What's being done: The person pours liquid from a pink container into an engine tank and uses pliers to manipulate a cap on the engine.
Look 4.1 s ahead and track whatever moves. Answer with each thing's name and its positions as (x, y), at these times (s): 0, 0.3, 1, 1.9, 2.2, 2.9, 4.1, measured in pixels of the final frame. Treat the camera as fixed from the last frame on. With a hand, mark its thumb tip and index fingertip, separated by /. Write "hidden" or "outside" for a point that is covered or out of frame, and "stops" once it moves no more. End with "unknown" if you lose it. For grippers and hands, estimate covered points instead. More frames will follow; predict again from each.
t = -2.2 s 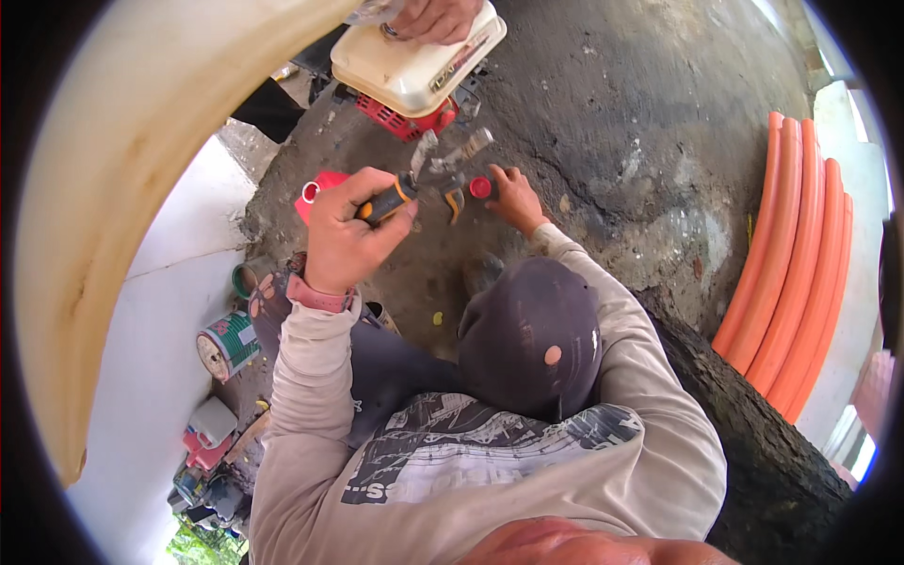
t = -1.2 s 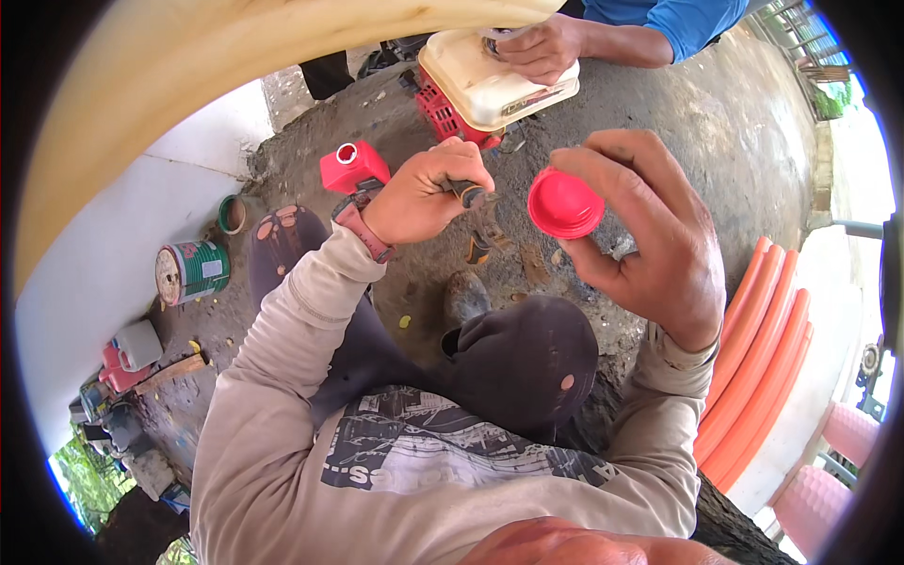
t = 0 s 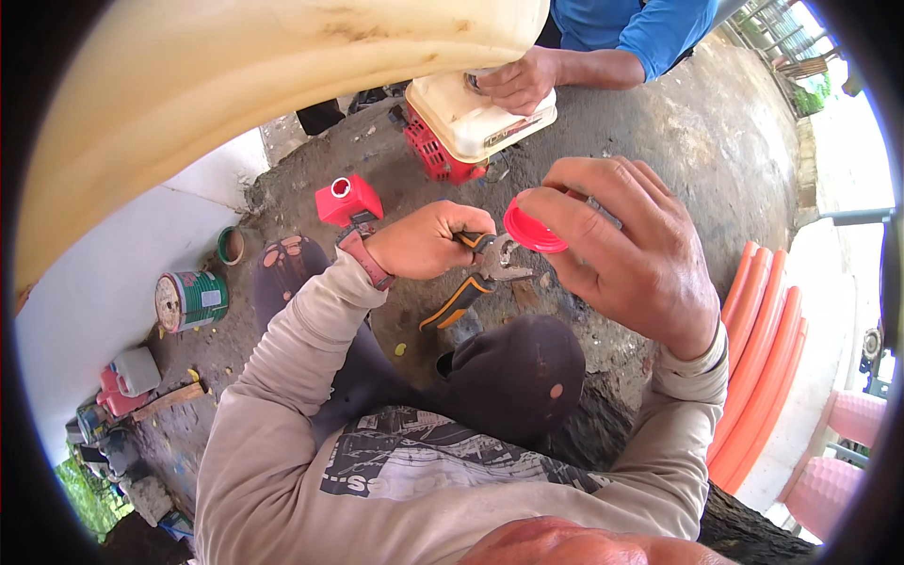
pliers with black and orange handles: (492, 260) (492, 256) (507, 248) stops
small red bottle cap: (537, 223) (558, 232) (602, 233) (571, 232) (547, 231) (526, 231) (523, 234)
left hand: (473, 256)/(484, 248) (474, 257)/(485, 249) (482, 239)/(495, 236) (487, 241)/(492, 239) (487, 241)/(492, 239) (487, 240)/(489, 236) (484, 236)/(494, 229)
right hand: (566, 239)/(540, 197) (576, 243)/(547, 196) (594, 238)/(567, 197) (587, 241)/(568, 201) (582, 242)/(558, 204) (580, 248)/(551, 208) (582, 253)/(552, 206)

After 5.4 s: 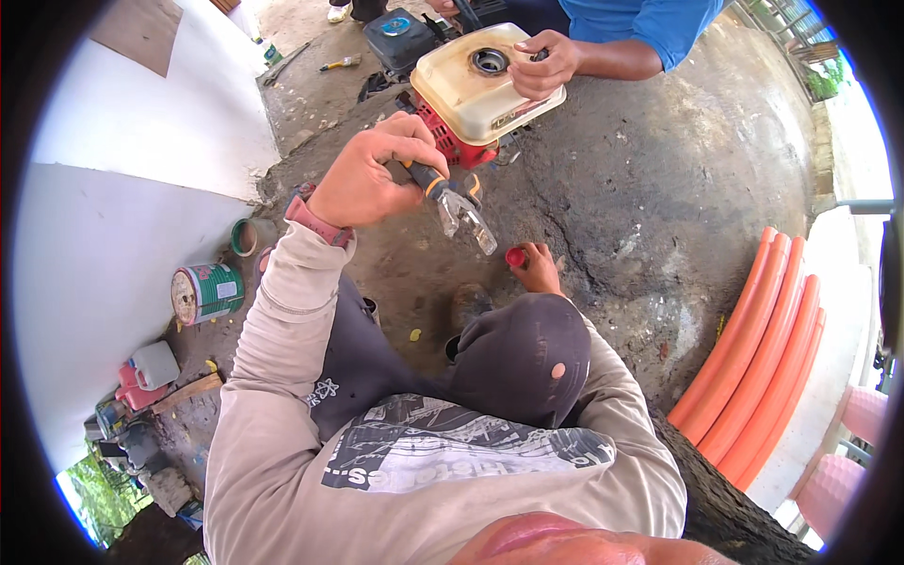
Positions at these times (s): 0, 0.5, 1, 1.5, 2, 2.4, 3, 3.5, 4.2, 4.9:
pliers with black and orange handles: (451, 205) (437, 176) (409, 108) (407, 109) (371, 21) (354, 21) (358, 20) (335, 22) (316, 20) (296, 41)
left hand: (414, 185)/(442, 172) (405, 168)/(420, 150) (364, 118)/(378, 94) (351, 120)/(352, 94) (304, 78)/(328, 94) (284, 84)/(308, 98) (310, 67)/(320, 98) (305, 69)/(330, 96) (296, 76)/(320, 110) (271, 93)/(283, 117)
right hand: (513, 265)/(519, 244) (522, 242)/(533, 221) (408, 164)/(393, 124) (353, 169)/(342, 158) (347, 80)/(358, 91) (344, 66)/(358, 92) (363, 46)/(366, 85) (334, 50)/(345, 99) (333, 63)/(353, 109) (321, 82)/(345, 125)

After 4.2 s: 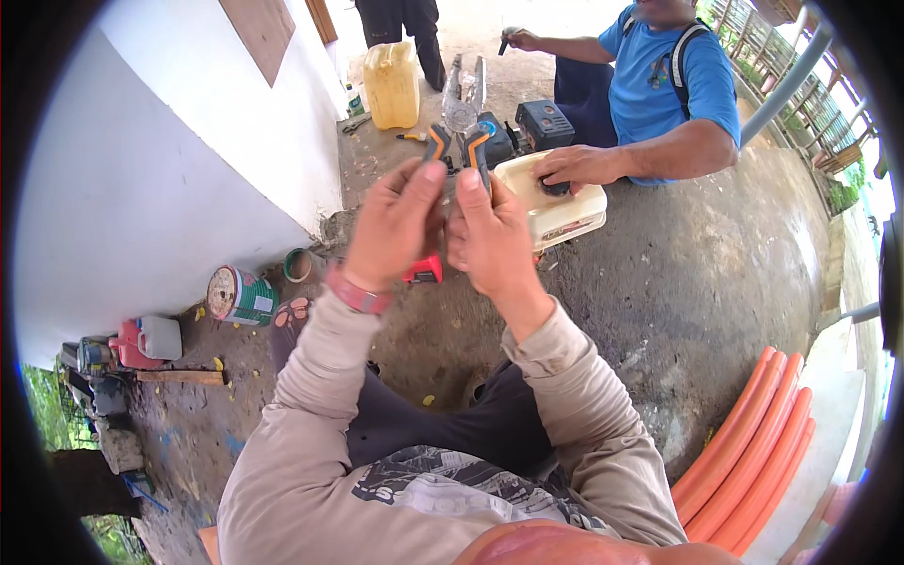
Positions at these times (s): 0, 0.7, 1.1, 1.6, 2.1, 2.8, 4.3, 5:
pliers with black and orange handles: (459, 120) (439, 130) (453, 126) (457, 133) (456, 130) (463, 133) (430, 141) (432, 141)
left hand: (435, 159)/(440, 191) (412, 163)/(409, 184) (443, 161)/(444, 179) (437, 169)/(430, 191) (441, 172)/(450, 190) (441, 151)/(451, 186) (416, 172)/(414, 200) (423, 178)/(426, 199)
right hand: (466, 162)/(464, 198) (454, 173)/(455, 208) (460, 163)/(460, 198) (469, 172)/(482, 212) (477, 165)/(484, 208) (473, 164)/(473, 205) (444, 184)/(446, 231) (450, 182)/(451, 222)

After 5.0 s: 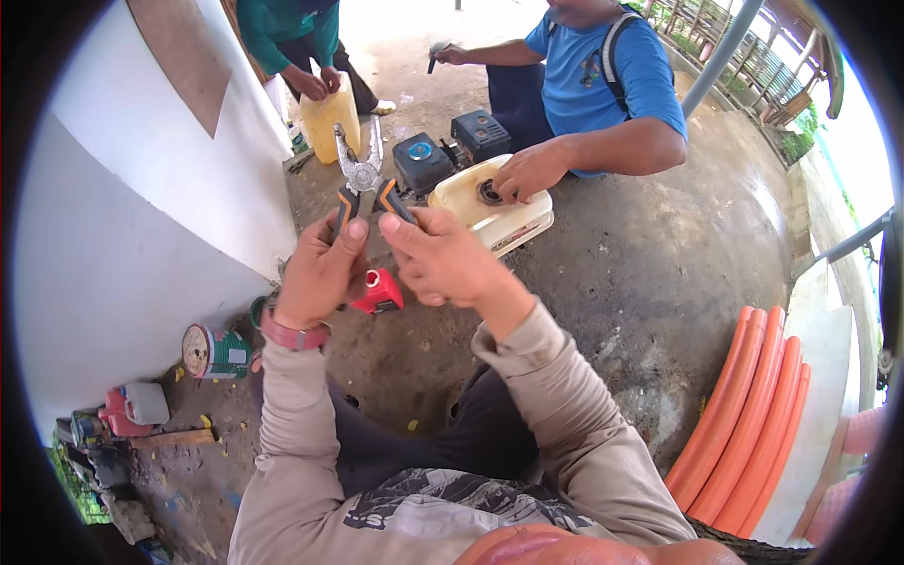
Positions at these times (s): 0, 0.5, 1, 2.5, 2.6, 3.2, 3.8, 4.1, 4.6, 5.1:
pliers with black and orange handles: (363, 177) (375, 169) (371, 174) (312, 249) (317, 258) (316, 254) (316, 277) (324, 284) (329, 253) (320, 242)
left hand: (360, 215)/(367, 234) (359, 204)/(371, 223) (364, 212)/(368, 235) (301, 271)/(307, 310) (302, 275)/(301, 317) (297, 273)/(303, 317) (281, 286)/(313, 313) (306, 304)/(332, 290) (308, 277)/(333, 302) (323, 250)/(343, 259)
right hand: (385, 214)/(393, 253) (397, 198)/(403, 239) (397, 202)/(416, 243) (338, 261)/(343, 293) (339, 265)/(350, 297) (335, 268)/(346, 298) (326, 292)/(341, 302) (325, 303)/(347, 304) (337, 274)/(346, 289) (347, 299)/(341, 266)

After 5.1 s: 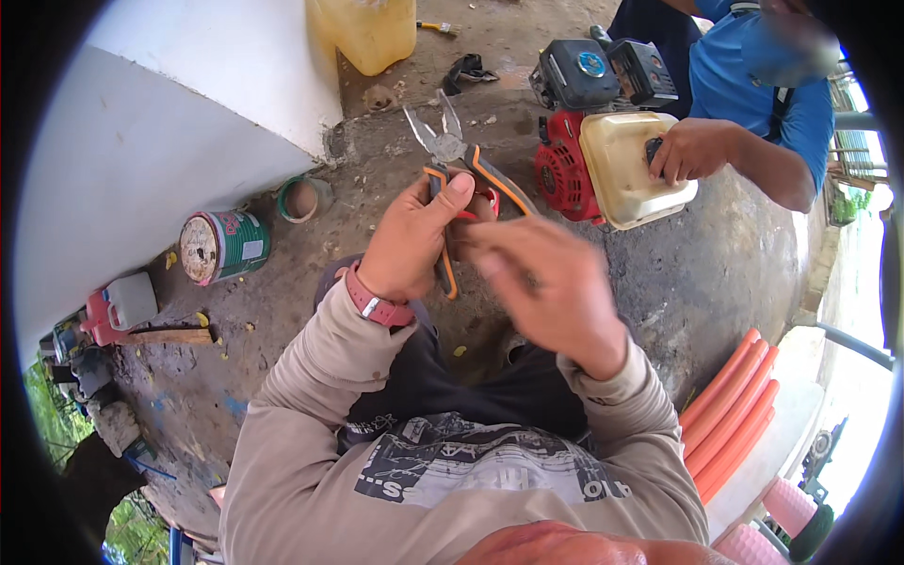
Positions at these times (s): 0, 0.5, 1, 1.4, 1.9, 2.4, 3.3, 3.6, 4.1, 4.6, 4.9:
pliers with black and orange handles: (449, 150) (518, 147) (520, 134) (514, 129) (486, 127) (511, 134) (500, 233) (511, 218) (443, 184) (437, 180) (464, 141)
left hand: (461, 170)/(476, 182) (493, 187)/(514, 213) (475, 164)/(482, 204) (480, 166)/(489, 205) (481, 160)/(492, 208) (470, 150)/(479, 205) (459, 248)/(459, 308) (477, 231)/(466, 291) (499, 195)/(505, 191) (486, 187)/(504, 190) (458, 180)/(477, 209)
right hand: (499, 262)/(499, 211) (546, 192)/(524, 194) (548, 173)/(520, 164) (544, 172)/(521, 159) (509, 173)/(494, 165) (541, 175)/(519, 180) (533, 257)/(539, 315) (553, 238)/(557, 293) (483, 277)/(492, 210) (468, 268)/(496, 215) (524, 188)/(524, 181)

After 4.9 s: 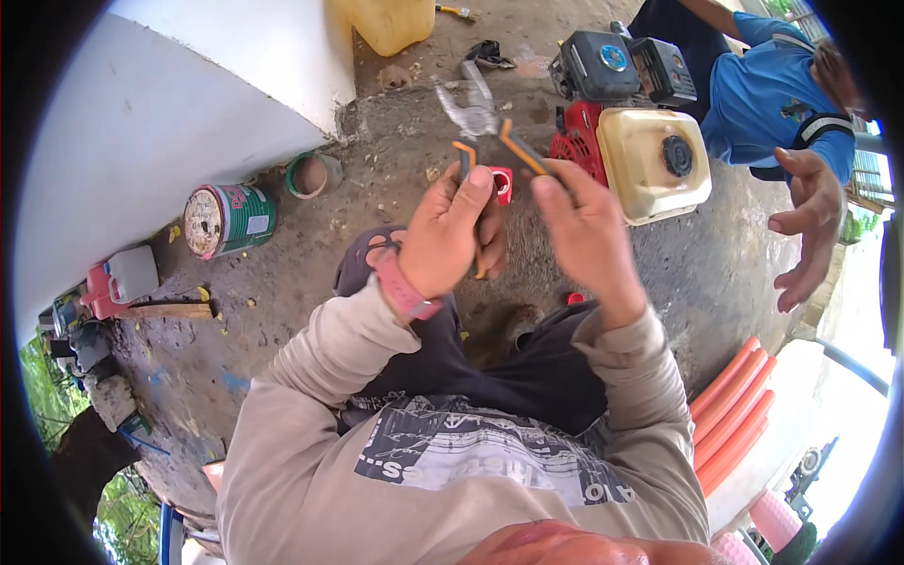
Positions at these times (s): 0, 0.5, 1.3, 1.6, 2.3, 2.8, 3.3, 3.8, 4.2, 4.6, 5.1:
pliers with black and orange handles: (479, 124) (486, 121) (474, 136) (487, 162) (502, 243) (486, 149) (504, 133) (488, 136) (492, 132) (525, 158) (521, 158)
left hand: (471, 163)/(489, 194) (463, 156)/(475, 205) (465, 180)/(472, 190) (472, 204)/(470, 206) (503, 267)/(469, 237) (488, 195)/(507, 194) (484, 173)/(498, 191) (444, 156)/(468, 205) (456, 156)/(463, 221) (520, 216)/(509, 209) (525, 239)/(507, 203)
right hand: (538, 175)/(538, 168) (527, 200)/(532, 200) (509, 218)/(532, 209) (516, 239)/(542, 222) (505, 253)/(518, 228) (514, 203)/(503, 220) (547, 175)/(532, 212) (536, 167)/(527, 215) (538, 172)/(526, 226) (549, 197)/(494, 229) (550, 188)/(479, 194)

